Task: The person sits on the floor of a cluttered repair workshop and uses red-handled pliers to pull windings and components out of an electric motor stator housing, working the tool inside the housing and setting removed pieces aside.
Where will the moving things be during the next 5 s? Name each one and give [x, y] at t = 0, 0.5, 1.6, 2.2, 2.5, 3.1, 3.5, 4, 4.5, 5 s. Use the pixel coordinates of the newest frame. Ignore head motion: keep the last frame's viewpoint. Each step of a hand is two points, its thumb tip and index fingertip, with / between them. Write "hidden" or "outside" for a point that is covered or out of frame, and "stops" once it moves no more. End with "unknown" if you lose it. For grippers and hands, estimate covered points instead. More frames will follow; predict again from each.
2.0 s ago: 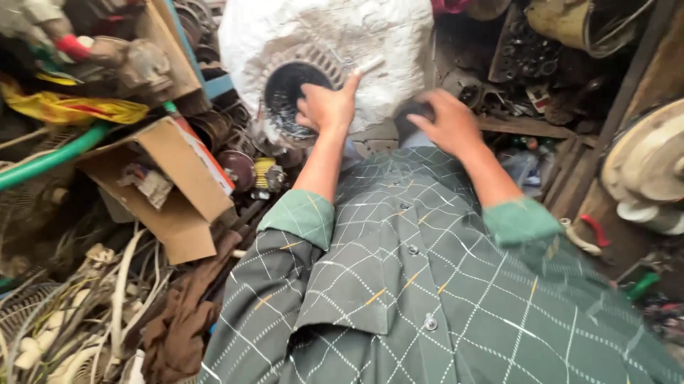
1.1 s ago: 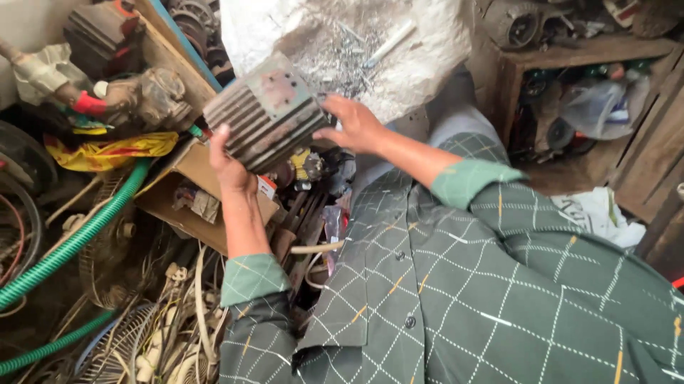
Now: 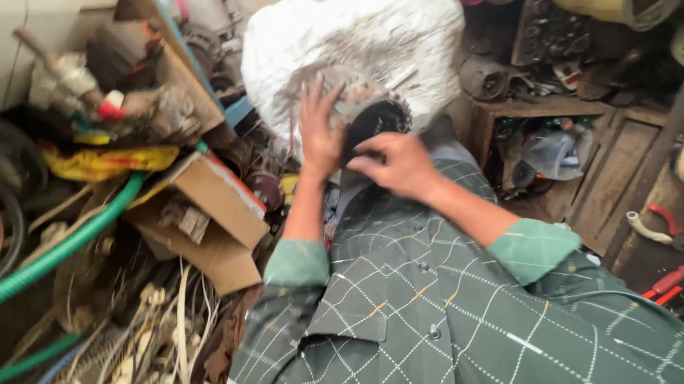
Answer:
finned metal motor stator housing: [361, 115] [331, 121] [326, 130] [328, 125] [343, 123] [325, 120] [327, 130] [333, 121] [347, 107] [351, 118]
left hand: [325, 96]/[326, 71] [288, 100]/[281, 82] [356, 174]/[350, 172] [323, 168]/[318, 163] [338, 115]/[320, 115] [320, 138]/[315, 124] [293, 130]/[279, 122] [322, 135]/[285, 119] [331, 128]/[294, 104] [317, 137]/[295, 93]
right hand: [357, 162]/[363, 148] [373, 130]/[370, 118] [349, 141]/[353, 136] [365, 140]/[358, 123] unknown

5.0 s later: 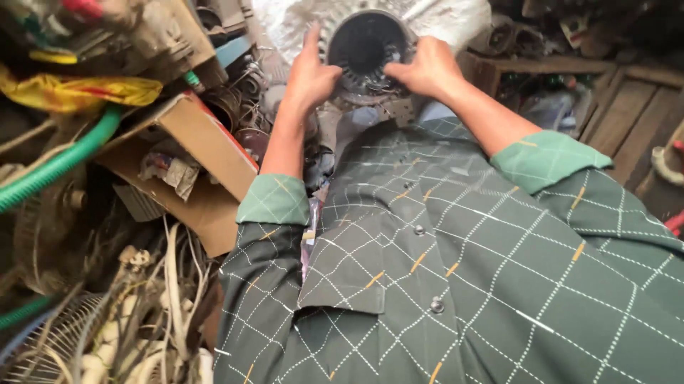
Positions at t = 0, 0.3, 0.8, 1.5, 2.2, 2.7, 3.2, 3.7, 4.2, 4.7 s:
finned metal motor stator housing: [369, 51] [364, 58] [357, 71] [355, 63] [343, 55] [366, 64] [362, 50] [361, 44] [362, 40] [369, 56]
left hand: [332, 72]/[310, 20] [334, 57]/[302, 14] [375, 96]/[356, 84] [368, 80]/[344, 82] [349, 77]/[320, 86] [368, 69]/[346, 68] [394, 85]/[367, 69] [371, 80]/[361, 71] [371, 69]/[366, 69] [366, 75]/[363, 74]
right hand: [387, 67]/[418, 60] [398, 88]/[419, 60] [488, 144]/[500, 131] [619, 180]/[629, 173] outside [668, 156]/[678, 148] [644, 133]/[645, 130] outside outside outside

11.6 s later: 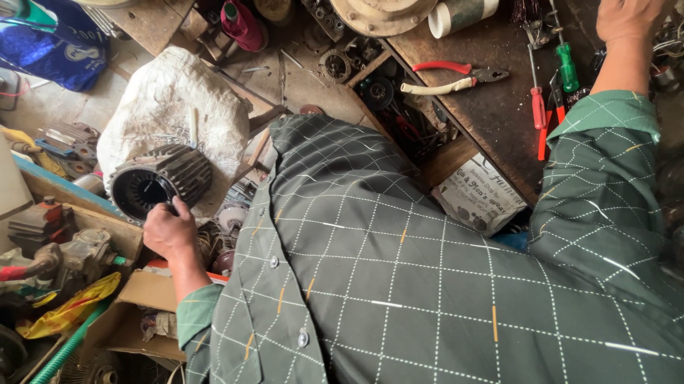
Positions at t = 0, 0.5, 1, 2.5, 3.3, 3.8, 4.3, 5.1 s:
finned metal motor stator housing: [160, 183] [153, 171] [160, 177] [155, 181] [156, 184] [159, 181] [147, 177] [146, 174]
red-handled screwdriver: [537, 96] [537, 96] [537, 96] [537, 96] [537, 96] hidden hidden [102, 211]
left hand: [176, 197]/[173, 212] [176, 183]/[174, 195] [178, 196]/[161, 196] [170, 205]/[161, 209] [162, 224]/[152, 226] [147, 210]/[142, 218] [101, 175]/[88, 184] [98, 158]/[102, 164]

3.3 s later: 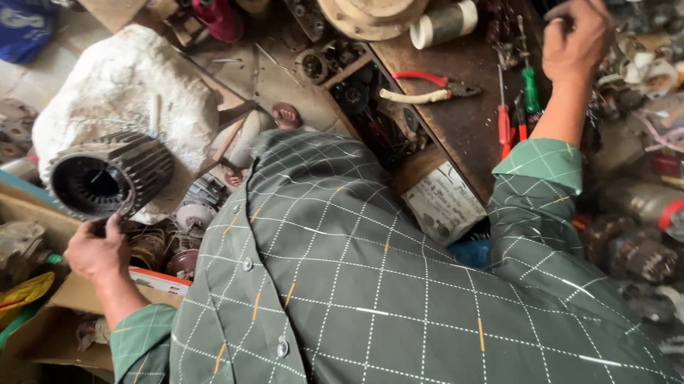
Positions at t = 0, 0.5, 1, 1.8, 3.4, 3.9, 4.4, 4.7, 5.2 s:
finned metal motor stator housing: [110, 176] [108, 175] [87, 176] [77, 177] [95, 170] [107, 172] [106, 182] [105, 188] [64, 189]
red-handled screwdriver: [503, 113] hidden hidden [47, 203] [88, 174] [117, 172] [128, 177] [130, 190] [9, 196]
left hand: [115, 220]/[103, 223] [99, 204]/[91, 213] [44, 162]/[26, 171] [40, 142]/[44, 150] [66, 145]/[67, 155] [89, 152]/[101, 165] unknown
right hand: [560, 31]/[552, 24] [470, 115]/[496, 114] [445, 106]/[458, 106] [105, 186]/[90, 174] [123, 165]/[122, 155] [143, 172]/[154, 163] [161, 177]/[165, 165] [169, 191]/[175, 178] [96, 193]/[44, 170]

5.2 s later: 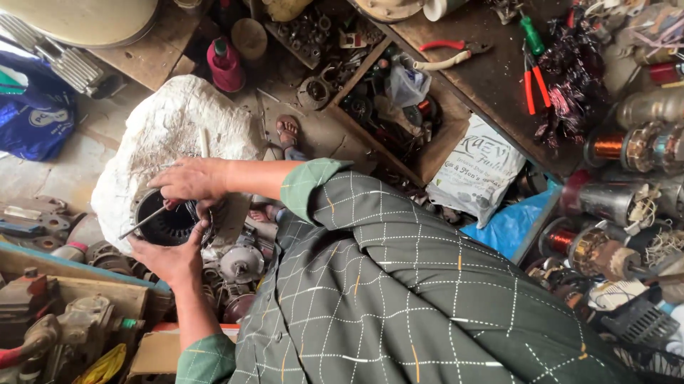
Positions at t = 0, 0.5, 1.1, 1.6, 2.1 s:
red-handled screwdriver: [158, 211] [159, 213] [187, 213] [212, 214] [220, 210]
left hand: [205, 224]/[128, 236] [197, 230]/[132, 234] [198, 241]/[161, 252] [211, 255]/[201, 258] [211, 257]/[203, 261]
right hand: [198, 217]/[156, 202] [183, 219]/[164, 202] [219, 220]/[219, 206] [230, 214]/[221, 210] [229, 212]/[223, 205]

